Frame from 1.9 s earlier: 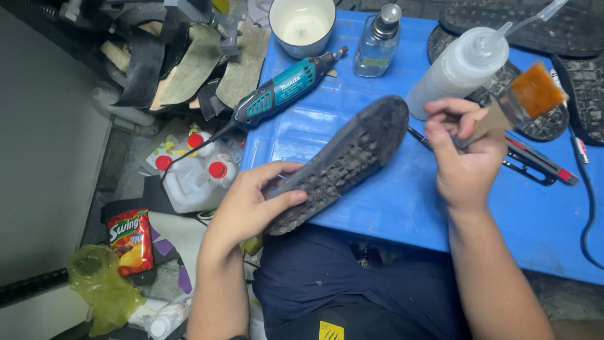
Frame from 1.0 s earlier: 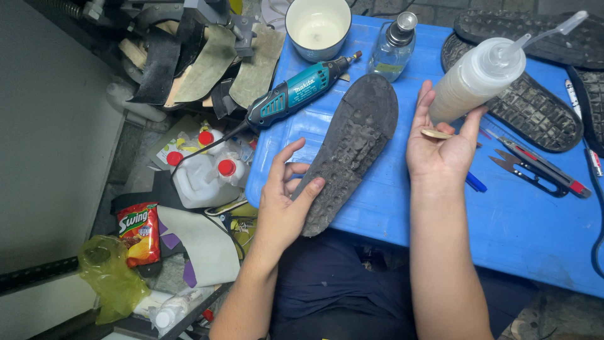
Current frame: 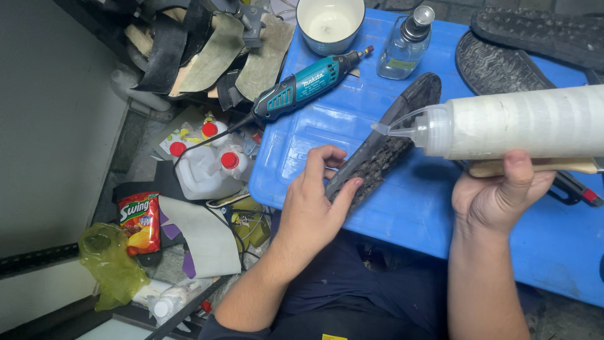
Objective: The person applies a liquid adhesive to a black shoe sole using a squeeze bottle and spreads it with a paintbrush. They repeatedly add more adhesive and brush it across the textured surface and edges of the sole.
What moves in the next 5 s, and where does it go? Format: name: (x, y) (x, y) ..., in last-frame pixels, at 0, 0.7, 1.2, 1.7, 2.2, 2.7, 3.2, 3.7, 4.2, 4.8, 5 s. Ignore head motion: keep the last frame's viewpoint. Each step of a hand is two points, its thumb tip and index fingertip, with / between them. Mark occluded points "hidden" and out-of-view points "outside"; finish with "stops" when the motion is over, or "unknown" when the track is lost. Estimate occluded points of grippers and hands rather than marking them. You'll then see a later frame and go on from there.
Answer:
wooden paintbrush with orange bristles: (552, 166) (553, 169) (559, 168) (563, 171) (560, 176) (503, 154) (468, 128) (490, 176) (495, 176) (449, 175) (444, 177)
translucent squeeze bottle: (519, 123) (512, 126) (518, 124) (527, 122) (531, 127) (520, 96) (499, 69) (488, 81) stops
left hand: (358, 181)/(338, 152) (361, 180)/(338, 169) (360, 183)/(337, 172) (360, 187)/(336, 178) (357, 187)/(332, 179) (357, 185)/(332, 168) (349, 184)/(329, 149) (351, 187)/(338, 150) (359, 191)/(355, 158) stops
right hand: (515, 154)/(532, 122) (493, 153)/(518, 128) (507, 149)/(535, 119) (517, 148)/(546, 119) (521, 153)/(554, 129) (566, 123)/(528, 98) (507, 86)/(458, 77) (477, 172)/(466, 182) (506, 202)/(529, 196) (449, 189)/(477, 188) (443, 190)/(472, 188)

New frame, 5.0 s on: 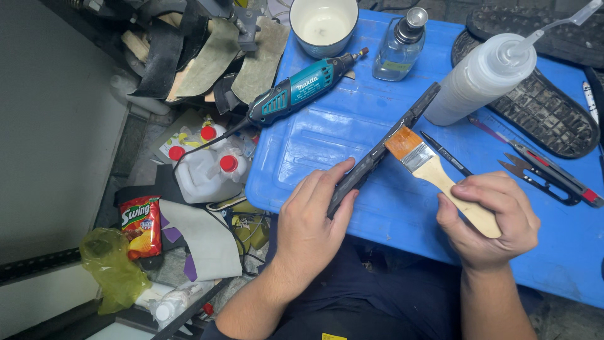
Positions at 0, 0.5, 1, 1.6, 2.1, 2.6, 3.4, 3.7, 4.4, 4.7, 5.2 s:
wooden paintbrush with orange bristles: (437, 177) (439, 175) (438, 179) (428, 189) (426, 187) (432, 187) (451, 172) stops
right hand: (437, 189)/(465, 186) (438, 189)/(466, 186) (437, 191)/(465, 188) (429, 199)/(450, 198) (430, 199)/(452, 198) (434, 196)/(457, 197) (452, 189)/(478, 188) (451, 188)/(476, 188) (451, 183)/(473, 186) stops

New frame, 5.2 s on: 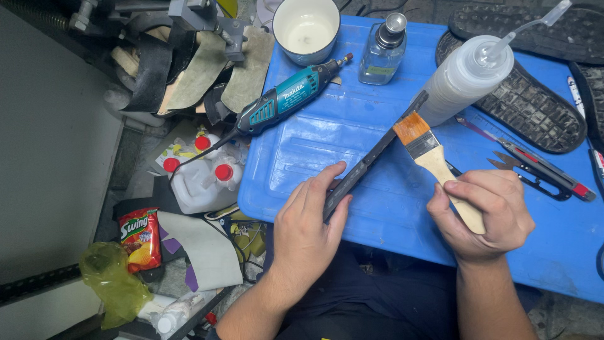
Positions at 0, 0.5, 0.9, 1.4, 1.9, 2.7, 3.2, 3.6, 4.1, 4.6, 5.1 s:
wooden paintbrush with orange bristles: (436, 166) (440, 161) (443, 163) (441, 169) (436, 169) (433, 175) (434, 173) (415, 193) (418, 191) (425, 192) (436, 181)
right hand: (441, 181)/(457, 184) (444, 176)/(460, 180) (447, 178)/(459, 183) (446, 181)/(454, 189) (443, 182)/(458, 185) (437, 188)/(455, 189) (435, 188)/(453, 187) (422, 202)/(439, 202) (424, 202)/(443, 202) (429, 199)/(449, 197) (438, 192)/(462, 193)

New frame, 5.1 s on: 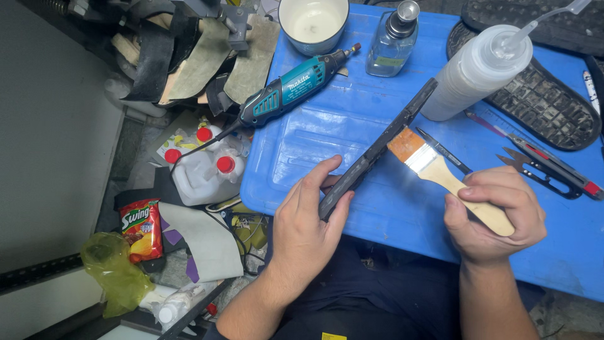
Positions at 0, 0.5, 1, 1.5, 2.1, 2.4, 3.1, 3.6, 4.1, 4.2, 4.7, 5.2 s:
black shoe sole: (377, 149) (383, 152) (384, 153) (388, 153) (377, 147) (379, 147) (373, 150) (372, 152) (375, 149) (377, 153) (372, 148) (362, 150)
wooden paintbrush with orange bristles: (444, 177) (448, 161) (446, 176) (447, 161) (444, 169) (455, 170) (421, 190) (426, 193) (443, 176) (439, 166) (438, 159) (451, 168)
left hand: (349, 196)/(333, 158) (352, 198)/(335, 158) (354, 197)/(325, 150) (354, 199)/(326, 153) (348, 194)/(328, 157) (350, 194)/(328, 157) (347, 194)/(324, 155) (348, 195)/(325, 157) (346, 193)/(321, 155) (348, 195)/(323, 156) (343, 194)/(310, 153) (331, 197)/(299, 155)
right hand: (445, 188)/(470, 188) (455, 181)/(474, 179) (452, 185)/(472, 187) (453, 179)/(475, 179) (448, 182)/(472, 182) (459, 187)/(482, 186) (427, 201)/(448, 201) (431, 204)/(449, 205) (445, 188)/(470, 191) (446, 182)/(469, 182) (446, 180)/(468, 179) (460, 184)/(480, 184)

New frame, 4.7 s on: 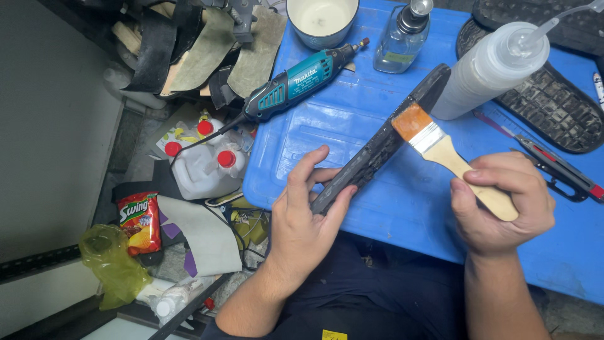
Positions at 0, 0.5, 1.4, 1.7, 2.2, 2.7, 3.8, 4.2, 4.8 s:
black shoe sole: (382, 144) (371, 145) (332, 142) (324, 141) (328, 142) (336, 146) (361, 162) (365, 164) (357, 158)
wooden paintbrush with orange bristles: (447, 157) (460, 166) (470, 131) (457, 123) (446, 121) (453, 121) (519, 171) (533, 171) (530, 146)
translucent squeeze bottle: (491, 70) (491, 70) (491, 70) (485, 67) (489, 65) (496, 70) (460, 129) (477, 124) (497, 102)
left hand: (350, 190)/(319, 147) (338, 192)/(306, 149) (300, 180)/(279, 149) (293, 180)/(268, 149) (299, 181)/(275, 149) (305, 180)/(282, 149) (335, 184)/(318, 149) (336, 192)/(319, 156) (323, 189)/(303, 157)
right hand: (455, 178)/(478, 178) (469, 182)/(489, 183) (504, 107)/(447, 95) (498, 92)/(455, 78) (494, 95)/(433, 86) (519, 94)/(444, 60) (457, 149)/(455, 132) (475, 136)/(465, 126) (551, 108)/(501, 91)

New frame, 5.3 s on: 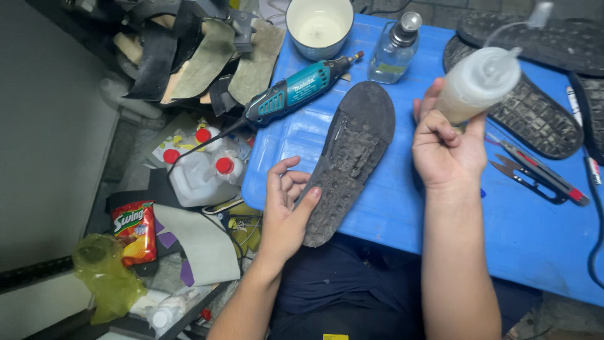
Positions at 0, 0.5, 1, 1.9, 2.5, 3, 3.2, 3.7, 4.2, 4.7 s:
black shoe sole: (351, 162) (349, 167) (350, 172) (352, 175) (354, 176) (357, 175) (359, 175) (361, 171) stops
wooden paintbrush with orange bristles: (453, 134) (428, 186) (388, 148) (391, 158) (387, 157) (411, 145) (406, 150) (380, 182) (375, 188) (396, 173)
translucent squeeze bottle: (477, 85) (463, 93) stops
left hand: (316, 190)/(296, 159) (313, 192)/(298, 161) (316, 193)/(298, 160) (324, 194)/(304, 158) (325, 195)/(305, 159) (328, 195)/(308, 160) stops
right hand: (486, 96)/(419, 92) (434, 196)/(399, 200) (415, 163)/(420, 147) (393, 157)/(393, 154) (388, 154)/(388, 153) (410, 145)/(412, 143) (410, 148)/(410, 145) (382, 183)/(385, 173) (377, 189)/(379, 179) (390, 180)/(393, 168)

